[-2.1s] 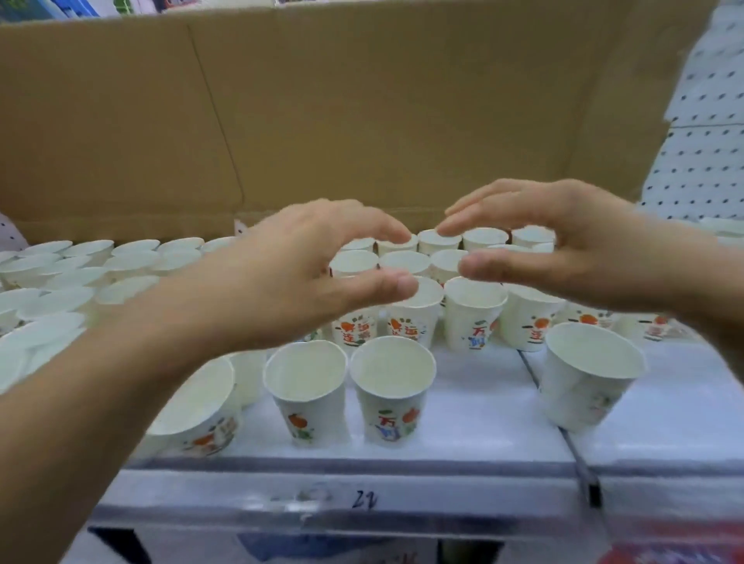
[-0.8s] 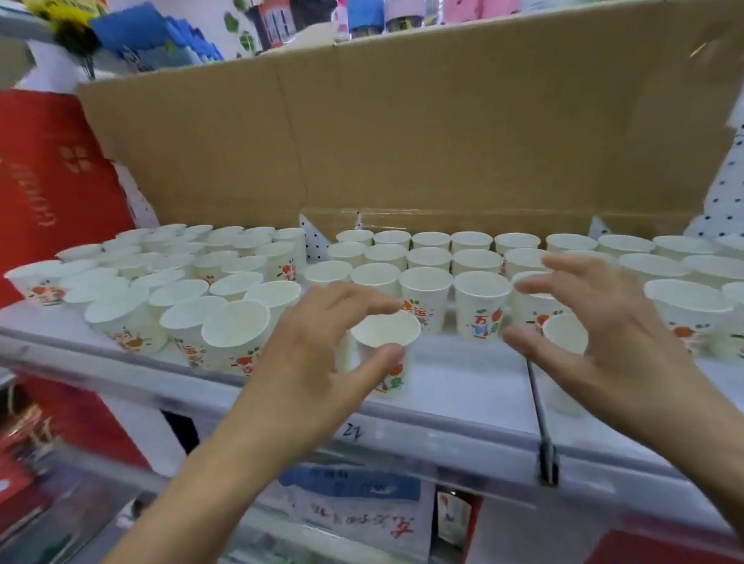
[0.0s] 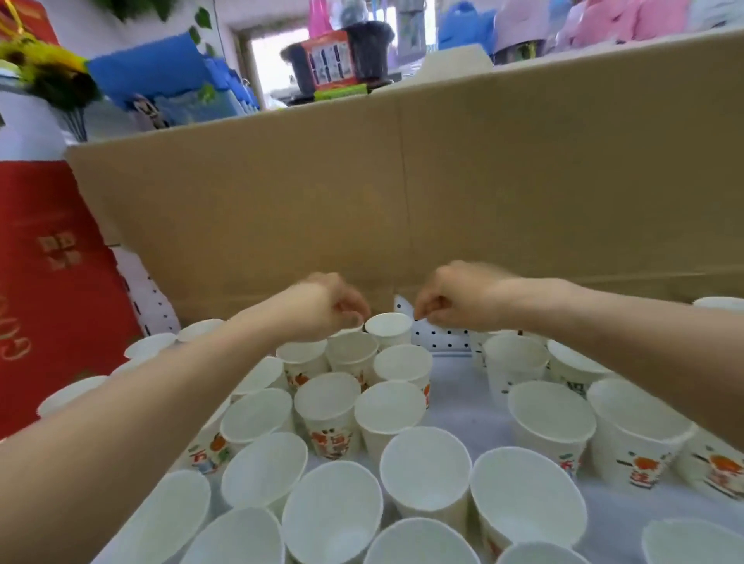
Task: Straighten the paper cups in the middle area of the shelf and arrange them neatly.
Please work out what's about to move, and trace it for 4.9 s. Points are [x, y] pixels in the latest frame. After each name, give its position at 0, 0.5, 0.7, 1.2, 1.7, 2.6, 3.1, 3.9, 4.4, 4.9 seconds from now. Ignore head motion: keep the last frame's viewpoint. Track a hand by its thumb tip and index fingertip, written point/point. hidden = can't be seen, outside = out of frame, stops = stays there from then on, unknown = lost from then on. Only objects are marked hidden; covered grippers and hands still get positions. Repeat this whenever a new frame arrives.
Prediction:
paper cup with green and red lettering: [388, 329] [395, 330] [421, 337] [433, 336] [418, 330] [430, 333] [414, 332] stops
paper cup with orange fruit print: [346, 327] [346, 327] [346, 327] [346, 327] [350, 331] [389, 338] stops
white printed paper cup: hidden hidden hidden [290, 320] hidden hidden [293, 326] [306, 330] [325, 333] [340, 331]
left hand: [359, 317]/[369, 318] [365, 324]/[373, 330] [376, 327]/[372, 345] [397, 351]/[402, 368] [354, 337]/[353, 337] [373, 335]/[382, 334] [280, 324]/[297, 331] [313, 341]/[314, 340] [324, 324]/[327, 326] [334, 312]/[338, 317]
right hand: [430, 313]/[413, 317] [405, 328]/[406, 334] [434, 322]/[437, 330] [449, 324]/[447, 331] [423, 337]/[434, 335] [438, 331]/[444, 328] [367, 321]/[372, 322] [364, 327]/[374, 329] [375, 329]/[386, 329] [373, 331]/[385, 332]

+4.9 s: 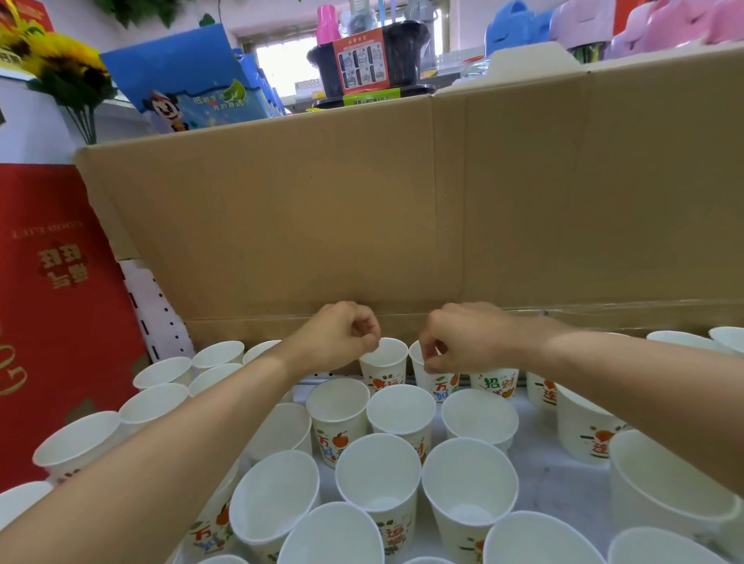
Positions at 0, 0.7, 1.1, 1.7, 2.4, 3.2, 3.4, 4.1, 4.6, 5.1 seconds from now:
paper cup with orange fruit print: [434, 370] [435, 354] stops
paper cup with red lettering: [479, 419] [479, 414] [526, 427] [532, 423] stops
paper cup with green and red lettering: [401, 415] [401, 415] [471, 419] [471, 413] [462, 408] [439, 406] [433, 408] [441, 392] stops
paper cup with orange fruit print: [338, 416] [338, 416] [338, 416] hidden hidden [364, 394] [383, 396] [385, 403] stops
left hand: [374, 338]/[380, 343] [400, 435]/[403, 430] [446, 413]/[446, 424] [458, 418]/[457, 407] [442, 411]/[448, 413] [352, 407]/[359, 404] [367, 413]/[377, 413] [498, 486]/[498, 384] outside outside
right hand: [423, 361]/[438, 363] [507, 429]/[510, 435] [524, 412]/[556, 418] [526, 355]/[530, 369] [563, 415]/[554, 412] [439, 417]/[450, 417] [439, 411]/[451, 411] [583, 504]/[523, 436] unknown

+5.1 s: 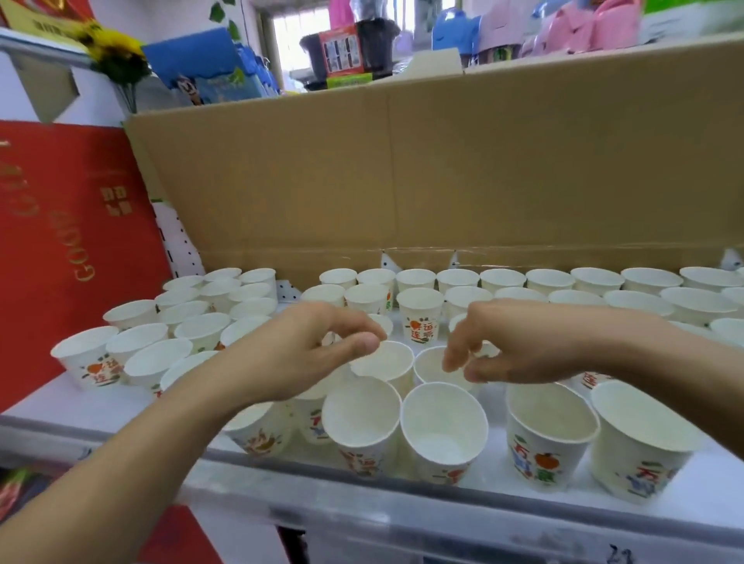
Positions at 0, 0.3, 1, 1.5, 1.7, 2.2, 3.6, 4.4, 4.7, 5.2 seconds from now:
paper cup with orange fruit print: [549, 433] [549, 433] [549, 433] [549, 433] [549, 433] [549, 433] [549, 433] [549, 433] [549, 433] [573, 412]
paper cup with orange fruit print: [643, 442] [643, 442] [643, 442] [643, 442] [643, 442] [643, 442] [643, 442] [643, 442] [643, 442] [643, 427]
paper cup with red lettering: [372, 328] [367, 331] [358, 332] [358, 336] [364, 334] [366, 336] [355, 335] [420, 334] [420, 334] hidden
paper cup with orange fruit print: [382, 364] [382, 364] [373, 356] [401, 344] [405, 341] [405, 344] [405, 344] [405, 344] [405, 344] hidden
paper cup with red lettering: hidden hidden hidden hidden hidden hidden [317, 330] [366, 328] [366, 328] hidden
left hand: [379, 337]/[393, 337] [359, 350]/[366, 349] [359, 343]/[360, 340] [360, 336]/[365, 335] [362, 336]/[369, 334] [368, 336]/[373, 333] [320, 331]/[321, 331] [433, 395]/[442, 366] [590, 494]/[578, 430] [610, 458]/[621, 438]
right hand: [456, 366]/[435, 367] [459, 365]/[438, 376] [378, 371]/[384, 370] [391, 329]/[412, 337] [400, 333]/[415, 340] [417, 295]/[425, 307] [350, 332]/[357, 336] [484, 327]/[474, 327] [663, 400]/[635, 378] [682, 459]/[683, 465]

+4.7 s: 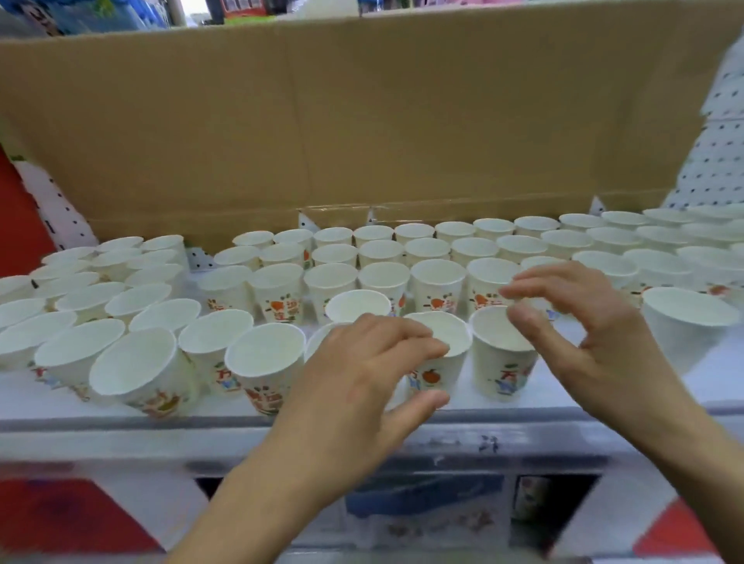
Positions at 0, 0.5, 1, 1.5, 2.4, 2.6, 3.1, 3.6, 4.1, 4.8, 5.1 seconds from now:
paper cup with green and red lettering: [686, 328] [686, 328] [686, 328] [686, 328] [686, 328] [686, 328] [686, 328] [694, 328] outside outside outside
paper cup with orange fruit print: [438, 349] [460, 336] [698, 301] outside outside outside outside outside outside stops
paper cup with orange fruit print: [505, 349] [516, 341] outside outside outside outside outside stops
paper cup with red lettering: [325, 345] [325, 345] [325, 345] [325, 345] [325, 345] [325, 345] [325, 345] [369, 364] [702, 339] [680, 323] [681, 318]
left hand: [450, 389]/[449, 344] [480, 366]/[488, 348] outside/[743, 305] outside outside outside outside [387, 362]/[388, 365] outside outside/[690, 277] outside/[690, 269]
right hand: [512, 309]/[497, 296] [529, 357]/[532, 363] outside outside outside outside outside [738, 325]/[736, 328] outside outside outside

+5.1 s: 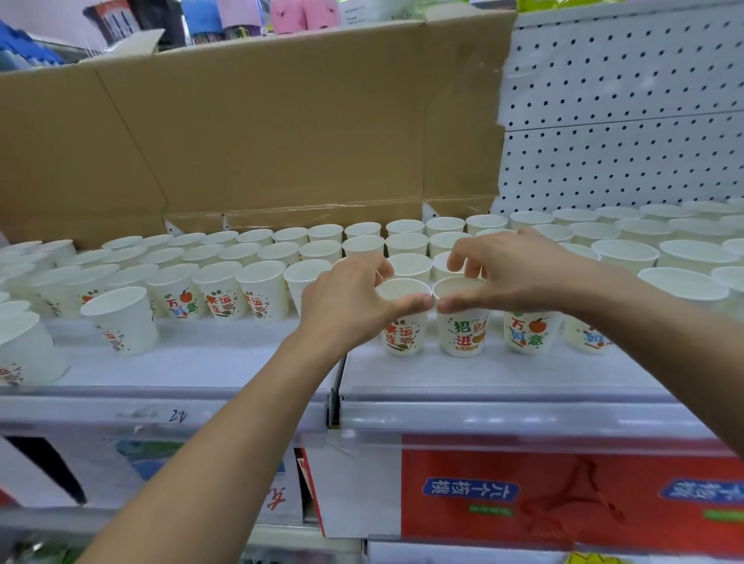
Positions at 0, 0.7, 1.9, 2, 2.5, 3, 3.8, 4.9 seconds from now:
paper cup with green and red lettering: [463, 316] [426, 320] stops
paper cup with red lettering: [402, 316] [265, 307] stops
paper cup with red lettering: [121, 320] [121, 320] [294, 326] [306, 323] [327, 318] [205, 319] stops
paper cup with red lettering: [23, 349] [23, 349] [231, 329] [252, 326] [276, 319] [250, 320] [205, 321] [205, 321]
paper cup with orange fruit print: hidden outside outside outside outside outside outside [218, 318]
paper cup with green and red lettering: outside outside outside outside outside outside outside [171, 321]
left hand: [434, 295]/[391, 272] [297, 298]/[277, 271] [235, 317]/[243, 312] [256, 313]/[264, 306] [278, 313]/[283, 307] [203, 317]/[205, 278] outside [163, 310]/[179, 297]
right hand: [430, 300]/[448, 266] [297, 290]/[307, 263] [306, 323]/[298, 322] [319, 321]/[312, 320] [343, 306]/[338, 310] [219, 311]/[223, 279] outside [228, 321]/[220, 317]

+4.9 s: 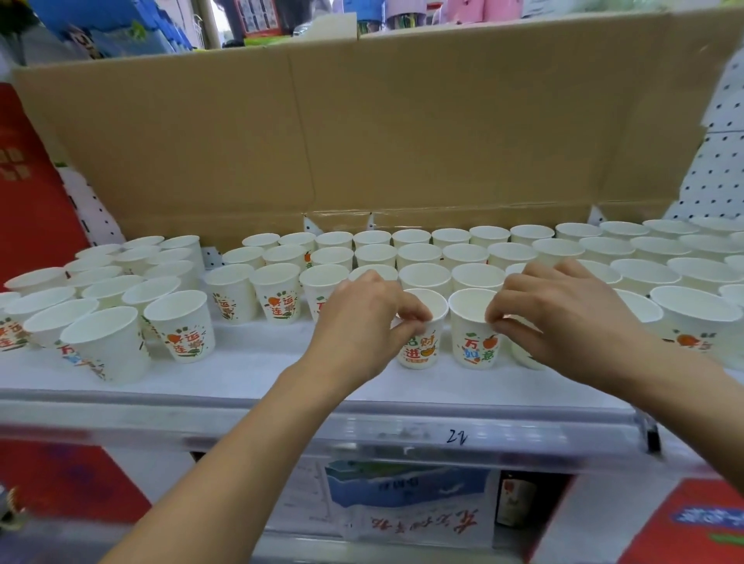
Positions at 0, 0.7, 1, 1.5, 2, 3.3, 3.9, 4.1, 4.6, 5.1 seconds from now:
paper cup with orange fruit print: [475, 327] [469, 326] [465, 326] [465, 326] [466, 325] [391, 322] stops
paper cup with green and red lettering: [420, 328] [403, 327] [403, 327] [403, 327] [408, 324] [324, 345] stops
paper cup with red lettering: [183, 324] [183, 324] [183, 324] [183, 324] [183, 324] [163, 323] [293, 334] [300, 336] [328, 332] [318, 338]
paper cup with red lettering: [109, 344] [109, 344] [109, 344] [109, 344] [109, 344] [107, 332] [251, 337] [258, 336] [279, 330] [271, 328]
left hand: [429, 316]/[435, 302] [81, 357]/[86, 326] [129, 328]/[139, 300] [402, 301]/[389, 270] [397, 303]/[415, 294] [85, 360]/[89, 349] [272, 329]/[280, 290] [265, 318]/[269, 271] [298, 321]/[295, 280] [212, 297]/[208, 261]
right hand: [499, 330]/[496, 326] [163, 322]/[156, 291] [223, 325]/[218, 309] [461, 316]/[457, 308] [477, 331]/[475, 323] [198, 313]/[196, 313] [291, 323]/[304, 298] [294, 307]/[322, 265] [315, 314]/[347, 265] [233, 270]/[252, 238]

